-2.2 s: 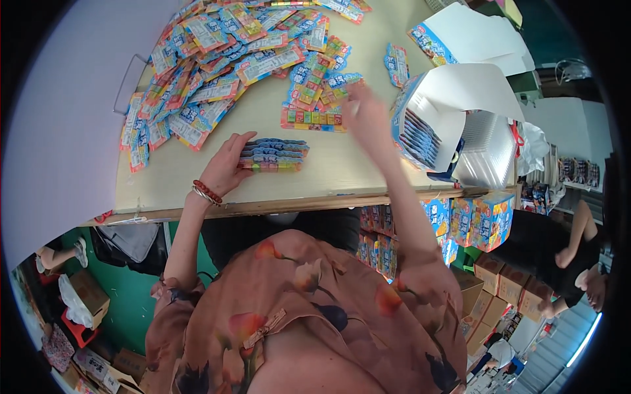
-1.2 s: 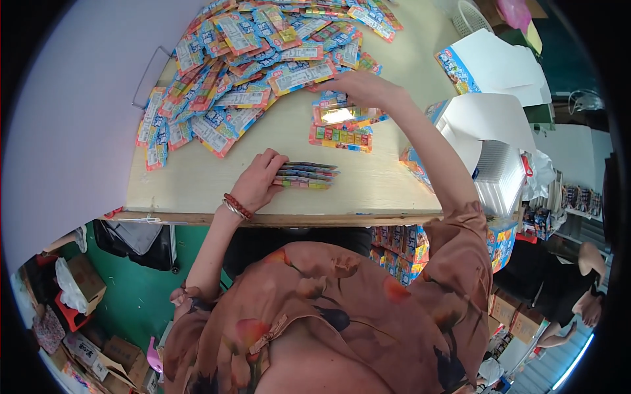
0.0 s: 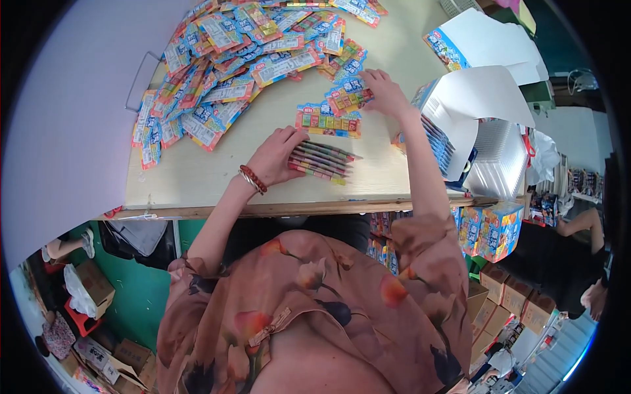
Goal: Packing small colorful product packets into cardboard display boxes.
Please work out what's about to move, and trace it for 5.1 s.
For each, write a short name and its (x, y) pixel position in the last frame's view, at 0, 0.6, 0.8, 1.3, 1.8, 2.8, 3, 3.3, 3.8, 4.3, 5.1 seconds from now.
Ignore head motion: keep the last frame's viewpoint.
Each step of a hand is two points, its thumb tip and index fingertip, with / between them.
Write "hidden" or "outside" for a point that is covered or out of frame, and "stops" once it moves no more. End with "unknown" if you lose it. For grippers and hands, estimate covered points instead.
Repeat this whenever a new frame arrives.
stack of colorful candy packets: (321, 162) (326, 152) (325, 150) (320, 161) (318, 156) (272, 154) (280, 160) (285, 157) (284, 159) (290, 155) (301, 155)
colorful candy packet: (328, 121) (330, 115) (331, 125) (328, 136) hidden hidden hidden hidden hidden hidden hidden
colorful candy packet: (350, 97) (368, 85) (356, 101) (344, 97) (325, 137) hidden hidden hidden hidden hidden hidden
colorful candy packet: (286, 65) (286, 65) (286, 65) (286, 65) (286, 65) (279, 68) (280, 64) (295, 109) (286, 137) (290, 133) hidden
colorful candy packet: (282, 42) (282, 42) (282, 42) (282, 42) (282, 42) (282, 42) (282, 42) (282, 42) (282, 42) (276, 42) (297, 122)
left hand: (300, 174)/(306, 139) (303, 168)/(305, 119) (301, 168)/(304, 118) (303, 177)/(309, 134) (308, 176)/(280, 108) (261, 178)/(245, 127) (268, 180)/(261, 138) (274, 179)/(266, 135) (276, 181)/(261, 130) (276, 178)/(271, 122) (286, 180)/(269, 115)
right hand: (363, 104)/(360, 77) (383, 81)/(379, 73) (371, 90)/(365, 84) (368, 96)/(363, 92) (361, 135)/(340, 132) (288, 74)/(272, 59) (294, 78)/(284, 62) (314, 111)/(312, 98) (310, 125)/(307, 129) (311, 45)/(293, 35) (279, 112)/(295, 104)

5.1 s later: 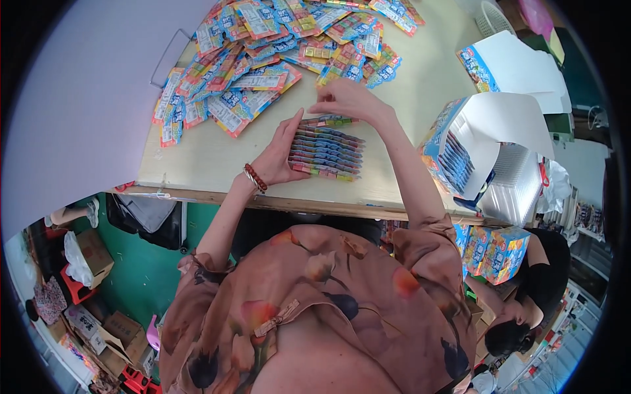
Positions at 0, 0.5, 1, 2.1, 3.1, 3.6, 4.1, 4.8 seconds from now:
stack of colorful candy packets: (326, 154) (329, 156) (326, 161) (324, 156) (322, 157) (324, 161) (320, 162) (376, 159)
colorful candy packet: (328, 121) (340, 133) hidden hidden hidden hidden hidden hidden
left hand: (308, 176)/(299, 110) (310, 178)/(310, 115) (310, 184)/(299, 120) (305, 183)/(299, 122) (303, 183)/(290, 122) (303, 183)/(295, 120) (293, 187)/(296, 122) (344, 160)/(375, 122)
right hand: (310, 108)/(326, 102) (339, 101)/(325, 108) (377, 165)/(366, 134) (373, 148)/(366, 122) (357, 147)/(356, 128) (350, 174)/(360, 134) (332, 191)/(349, 137) (386, 185)/(413, 149)

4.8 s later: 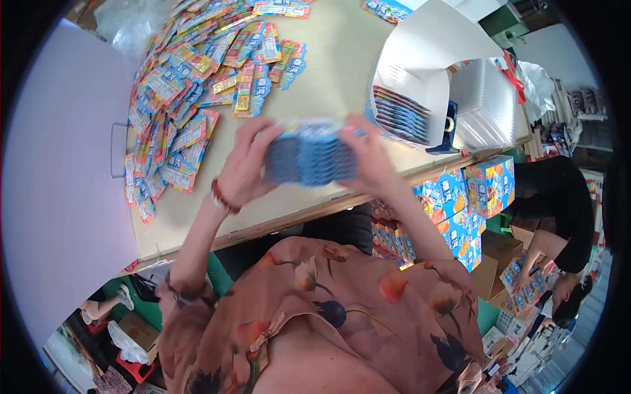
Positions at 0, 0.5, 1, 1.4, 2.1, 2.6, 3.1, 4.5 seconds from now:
stack of colorful candy packets: (311, 156) (418, 77) (403, 75) (400, 77) (369, 82) (309, 131) (324, 129) (314, 119)
blue cardboard display box: (409, 103) (409, 103) (409, 103) (409, 103) (370, 104) (298, 148) (310, 147) (295, 138)
left hand: (284, 169)/(284, 124) (391, 82)/(411, 49) (375, 88)/(400, 51) (384, 88)/(401, 65) (323, 106)/(314, 116) (259, 115)/(255, 112) (253, 147)/(262, 117) (310, 195)/(312, 165)
right hand: (341, 173)/(342, 127) (420, 104)/(443, 66) (400, 92)/(419, 58) (401, 99)/(418, 59) (412, 111)/(422, 117) (303, 99)/(295, 93) (312, 99)/(313, 97) (341, 164)/(344, 159)

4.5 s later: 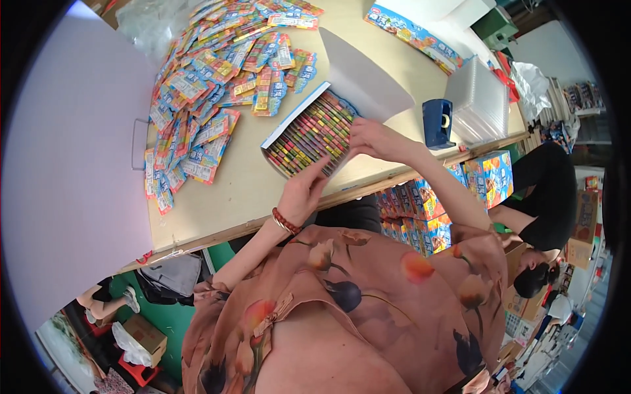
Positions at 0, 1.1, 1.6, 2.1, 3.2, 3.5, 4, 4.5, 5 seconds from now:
stack of colorful candy packets: (327, 118) (340, 100) (342, 94) hidden hidden hidden hidden hidden hidden
blue cardboard display box: (312, 134) (335, 121) (339, 115) (345, 115) (349, 112) (345, 114) stops
left hand: (324, 184)/(326, 158) (369, 169)/(367, 137) (315, 74)/(313, 63) (311, 97)/(314, 81) (314, 140)/(318, 121) (313, 150)/(316, 136) (313, 157)/(317, 141) (330, 163)/(353, 145) (331, 160)/(351, 147)
right hand: (352, 157)/(354, 153) (367, 85)/(372, 91) (370, 78)/(366, 71) (389, 104)/(378, 94) (375, 147)/(376, 127) (374, 153)/(373, 141) (371, 159)/(370, 150) stops

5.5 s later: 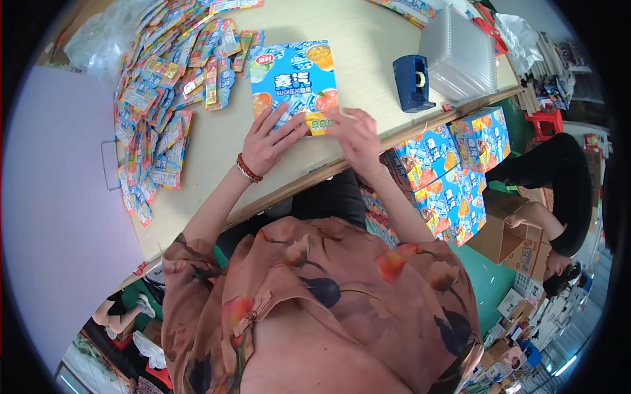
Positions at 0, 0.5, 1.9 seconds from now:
blue cardboard display box: (294, 89) (301, 83) (309, 84)
left hand: (289, 137)/(305, 126) (301, 130)/(315, 120) (323, 137)/(332, 114)
right hand: (346, 128)/(342, 118) (434, 93)/(430, 97) (335, 128)/(332, 131)

